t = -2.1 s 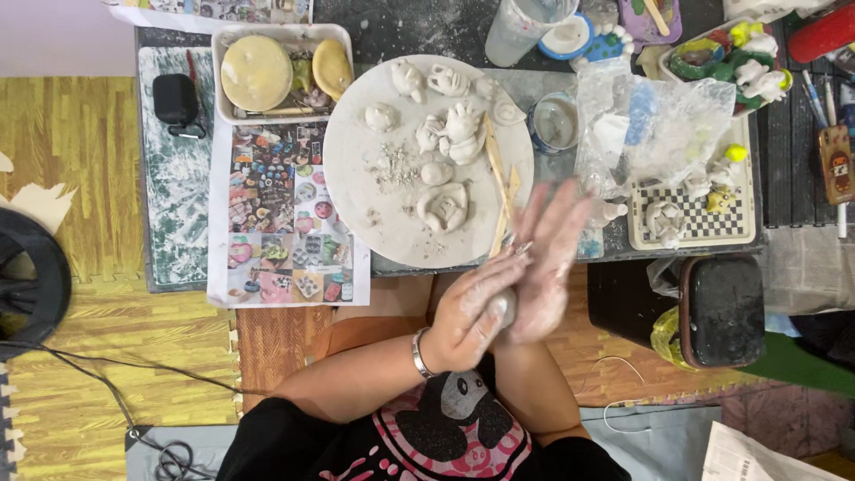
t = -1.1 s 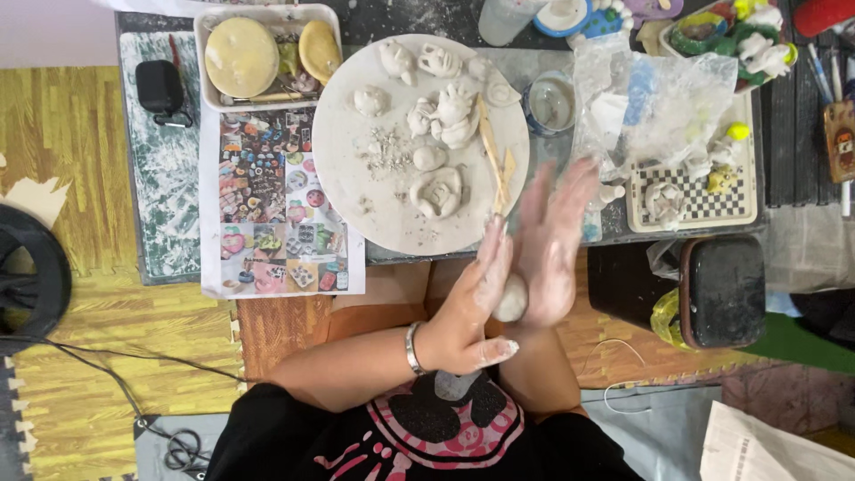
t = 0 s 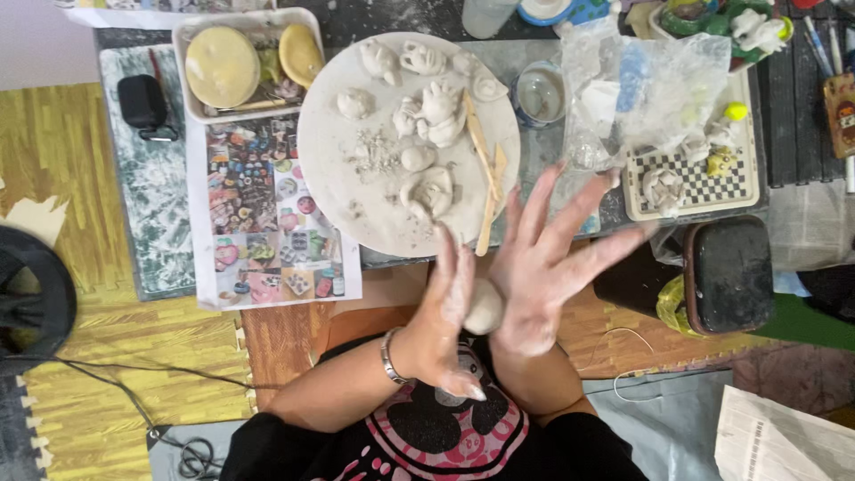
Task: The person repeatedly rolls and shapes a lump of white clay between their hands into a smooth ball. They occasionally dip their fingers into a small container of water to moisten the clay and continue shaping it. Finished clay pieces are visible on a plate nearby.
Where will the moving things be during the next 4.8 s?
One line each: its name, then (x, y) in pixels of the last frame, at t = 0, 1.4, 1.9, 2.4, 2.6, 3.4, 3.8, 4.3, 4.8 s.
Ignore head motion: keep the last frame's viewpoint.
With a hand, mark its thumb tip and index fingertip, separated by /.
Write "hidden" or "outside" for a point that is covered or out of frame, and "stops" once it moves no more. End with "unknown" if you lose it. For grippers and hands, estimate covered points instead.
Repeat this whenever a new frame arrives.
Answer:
white clay ball: (481, 307) (464, 299) (444, 280) (437, 271) hidden hidden hidden hidden (457, 320)
left hand: (471, 400)/(463, 242) (432, 280)/(478, 230) (365, 234)/(447, 200) (306, 240)/(415, 187) (360, 258)/(447, 214) (345, 253)/(411, 209) (355, 241)/(402, 180) (452, 240)/(394, 221) (416, 389)/(402, 220)
right hand: (532, 330)/(624, 231) (466, 316)/(481, 251) (453, 284)/(443, 234) (429, 294)/(432, 228) (404, 363)/(390, 302) (408, 342)/(394, 296) (388, 337)/(382, 303) (389, 379)/(361, 346) (463, 398)/(445, 305)

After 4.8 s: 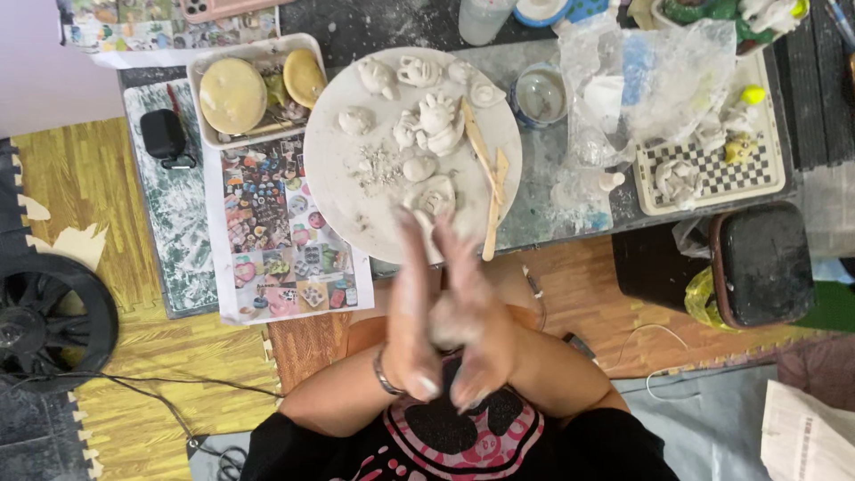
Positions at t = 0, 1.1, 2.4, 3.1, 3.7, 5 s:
white clay ball: (453, 321) (441, 299) (428, 289) (463, 282) (502, 306) (426, 298)
left hand: (415, 388)/(399, 228) (427, 271)/(439, 205) (404, 257)/(395, 168) (441, 326)/(439, 205) (470, 387)/(479, 233) (396, 231)/(444, 193)
right hand: (463, 397)/(437, 304) (448, 313)/(452, 237) (430, 312)/(426, 231) (510, 290)/(538, 168) (600, 300)/(680, 201) (400, 347)/(381, 303)

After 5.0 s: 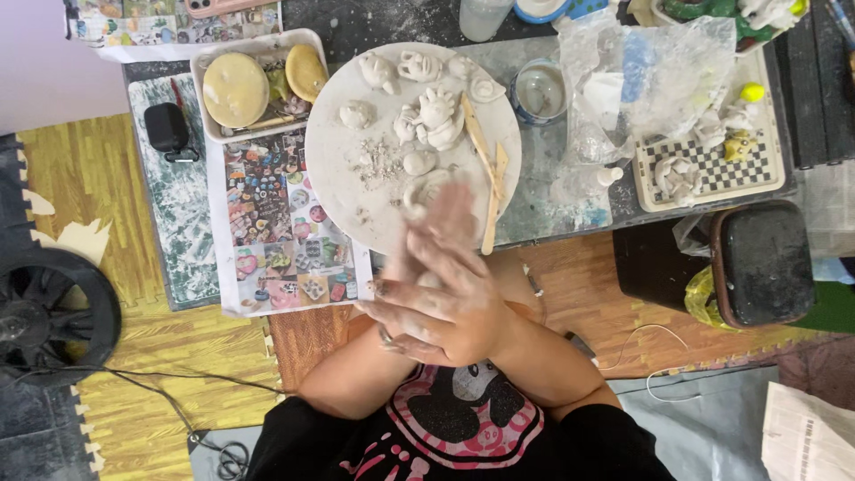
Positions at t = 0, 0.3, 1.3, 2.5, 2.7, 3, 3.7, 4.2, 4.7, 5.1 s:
white clay ball: (432, 285) (436, 273) (446, 244) (428, 295) hidden hidden hidden hidden hidden (459, 316)
left hand: (402, 217)/(450, 179) (384, 216)/(432, 171) (402, 215)/(448, 190) (379, 231)/(429, 195) (404, 236)/(463, 214) (411, 231)/(500, 231) (404, 232)/(478, 203) (412, 231)/(492, 204) (490, 285)/(474, 225) (403, 315)/(431, 198)
right hand: (405, 332)/(385, 287) (404, 322)/(398, 270) (416, 274)/(421, 217) (411, 404)/(394, 335) (426, 327)/(423, 259) (410, 351)/(403, 281) (414, 371)/(385, 306) (422, 393)/(393, 341) (419, 383)/(409, 324) (434, 436)/(430, 357)

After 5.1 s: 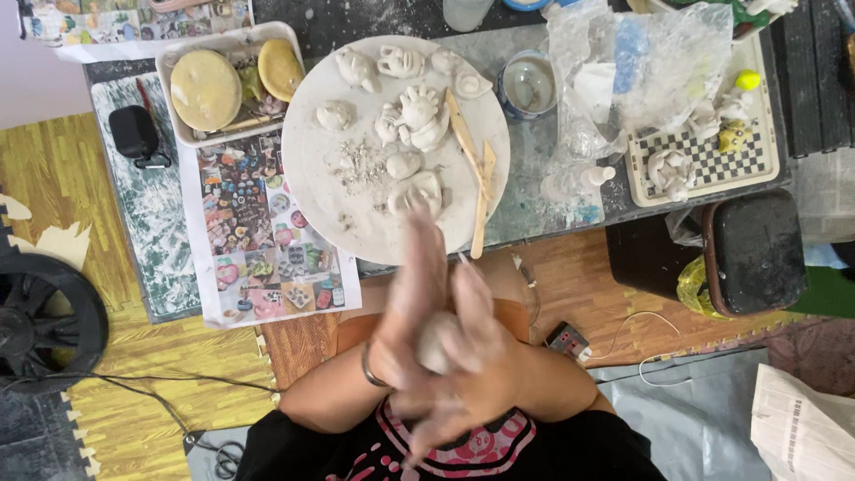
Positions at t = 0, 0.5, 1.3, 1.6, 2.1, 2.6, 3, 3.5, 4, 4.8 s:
white clay ball: (440, 343) (472, 362) (419, 341) (443, 348) (498, 327) (400, 234) (380, 243) stops
wooden sculpting tool with curved blade: (466, 142) (466, 142) (466, 142) (466, 142) (466, 142) (466, 142) (466, 142) (473, 135) (487, 172) (450, 152)
left hand: (380, 347)/(409, 217) (431, 455)/(443, 286) (352, 403)/(334, 265) (405, 391)/(450, 267) (520, 365)/(511, 283) (359, 231)/(399, 203) (350, 245)/(377, 206) (354, 243)/(373, 210) (355, 239)/(372, 210) (362, 242)/(374, 207)
right hand: (418, 465)/(407, 394) (463, 475)/(496, 392) (396, 399)/(424, 325) (416, 388)/(467, 284) (641, 325)/(686, 286) (466, 238)/(468, 189) (471, 209)/(507, 156) (492, 186)/(504, 149) (509, 201)/(517, 177) (483, 234)/(523, 174)

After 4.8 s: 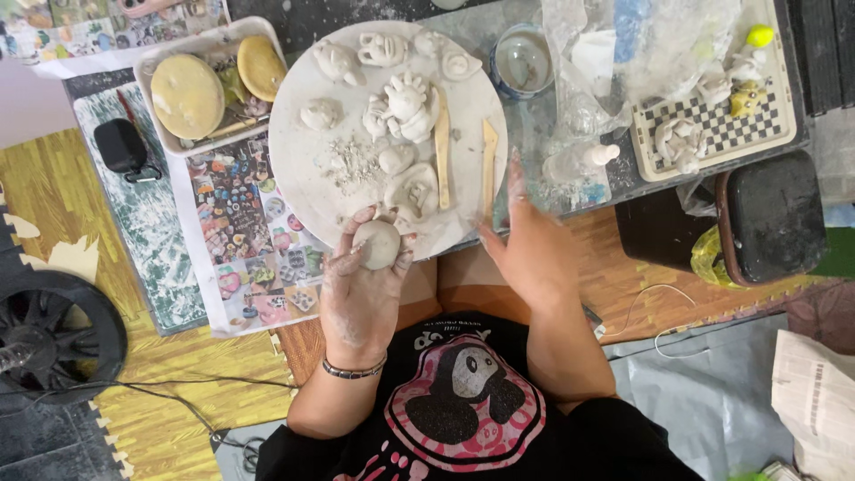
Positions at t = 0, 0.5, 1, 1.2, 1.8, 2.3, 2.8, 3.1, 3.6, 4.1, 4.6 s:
white clay ball: (375, 244) (380, 249) (378, 258) (362, 257) (359, 259) (358, 260) (360, 256) (364, 248) (353, 245) (420, 245) (443, 285)
wooden sculpting tool with curved blade: (442, 147) (442, 147) (442, 147) (442, 147) (442, 147) (442, 147) (469, 158) (500, 174) (501, 147) (448, 111) (448, 111)
wooden sculpting tool with angled tip: (489, 174) (470, 152) (467, 149) (465, 148) (469, 156) stops
left hand: (356, 250)/(367, 212) (351, 241)/(382, 212) (355, 245)/(376, 226) (331, 245)/(359, 226) (319, 246)/(359, 228) (322, 248)/(355, 230) (325, 246)/(357, 223) (331, 242)/(360, 215) (323, 244)/(351, 214) (397, 263)/(397, 202) (395, 313)/(405, 221)
right hand: (482, 228)/(519, 164) (474, 190)/(494, 128) (444, 212)/(463, 196) (444, 214)/(460, 200) (447, 214)/(459, 203) (440, 211)/(456, 201) (483, 195)/(499, 195) (518, 180)/(538, 186) (492, 130)/(507, 111) (398, 257)/(391, 200) (433, 321)/(455, 226)

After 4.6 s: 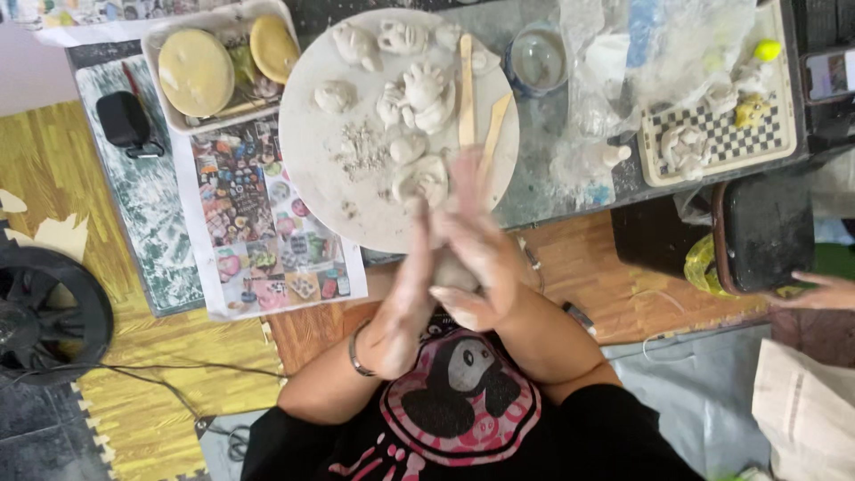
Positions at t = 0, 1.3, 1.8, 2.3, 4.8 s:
white clay ball: (453, 273) (390, 304) outside outside outside
left hand: (404, 299)/(414, 207) (229, 388)/(239, 216) (258, 279)/(266, 217) (268, 257)/(283, 214) (300, 248)/(323, 225)
right hand: (440, 308)/(469, 213) (373, 344)/(358, 282) (449, 16)/outside outside outside

